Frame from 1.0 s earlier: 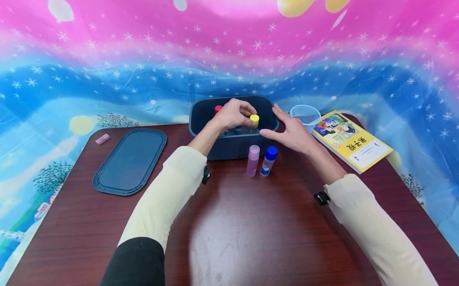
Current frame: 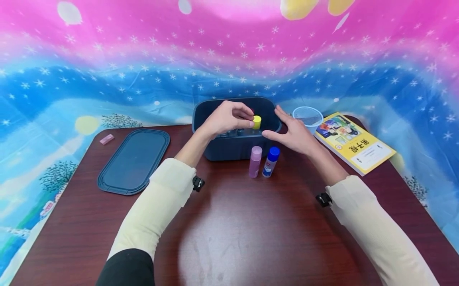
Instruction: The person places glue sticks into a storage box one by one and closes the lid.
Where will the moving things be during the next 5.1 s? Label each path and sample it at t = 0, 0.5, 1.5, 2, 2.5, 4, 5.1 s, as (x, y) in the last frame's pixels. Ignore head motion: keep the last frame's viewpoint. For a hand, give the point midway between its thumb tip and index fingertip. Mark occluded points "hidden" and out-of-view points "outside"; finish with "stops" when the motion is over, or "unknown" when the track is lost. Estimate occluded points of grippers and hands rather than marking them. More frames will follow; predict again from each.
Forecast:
pink glue stick: (255, 162) (255, 162) (255, 163) (256, 162) (252, 149) (235, 113) (242, 121)
left hand: (256, 120) (261, 129) (264, 153) (263, 153) (255, 135) (227, 96) (248, 111)

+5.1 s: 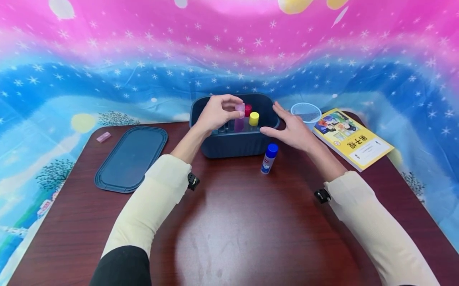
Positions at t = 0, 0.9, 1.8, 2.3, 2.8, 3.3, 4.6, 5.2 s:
blue-capped glue stick: (269, 159) (269, 159) (269, 159) (269, 159) (269, 159) (269, 159) (267, 159) (261, 146)
left hand: (246, 108) (248, 116) (246, 111) (252, 113) (262, 134) (272, 149) (276, 149) (262, 129)

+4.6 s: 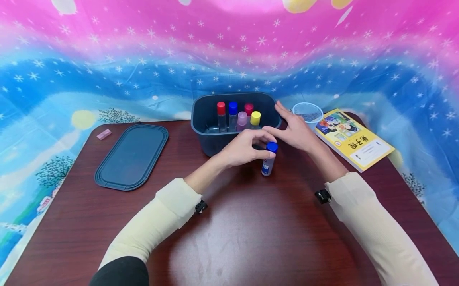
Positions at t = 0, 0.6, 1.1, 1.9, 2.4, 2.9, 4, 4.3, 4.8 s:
blue-capped glue stick: (269, 159) (263, 145) (252, 128) (235, 111) (224, 111) (223, 111) (228, 119) (229, 121) (230, 122)
left hand: (278, 148) (264, 129) (242, 111) (220, 95) (217, 95) (224, 94) (232, 110) (233, 114) (233, 116)

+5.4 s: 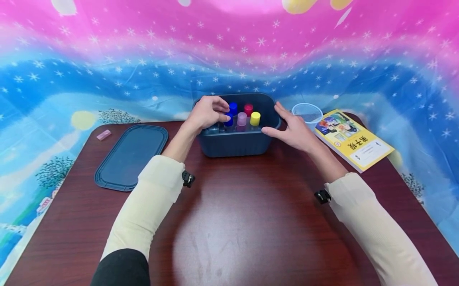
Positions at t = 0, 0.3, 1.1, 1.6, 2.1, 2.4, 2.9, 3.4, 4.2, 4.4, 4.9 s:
dark blue storage box lid: (132, 157) (132, 157) (132, 157) (132, 157) (132, 157) (132, 157) (132, 157) (132, 157) (144, 155) (146, 153) (155, 150)
left hand: (231, 113) (228, 110) (190, 103) (159, 111) (131, 121) (123, 129) (116, 135) (114, 144) (122, 151) (124, 148) (129, 143)

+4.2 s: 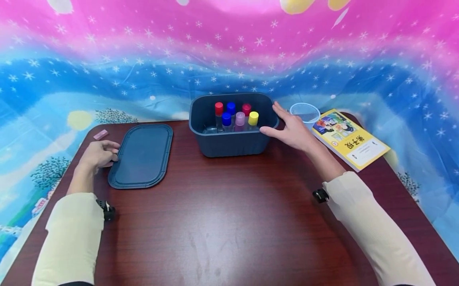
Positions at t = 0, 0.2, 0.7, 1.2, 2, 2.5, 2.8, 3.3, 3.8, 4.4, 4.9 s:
dark blue storage box lid: (142, 155) (144, 153) (153, 150) (150, 136) (151, 109) (178, 96) (190, 89) (200, 83) (206, 75) (213, 62) (221, 72)
left hand: (119, 151) (121, 148) (127, 143) (120, 131) (117, 113) (147, 104) (160, 99) (167, 90) (158, 68) (162, 61) (167, 57)

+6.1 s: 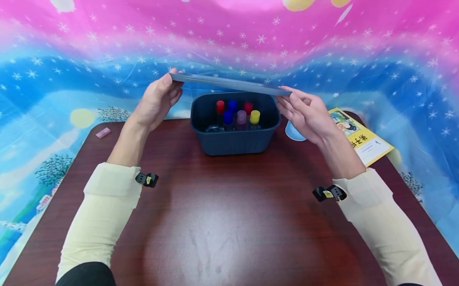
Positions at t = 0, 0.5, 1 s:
left hand: (176, 72) (182, 85) (185, 89)

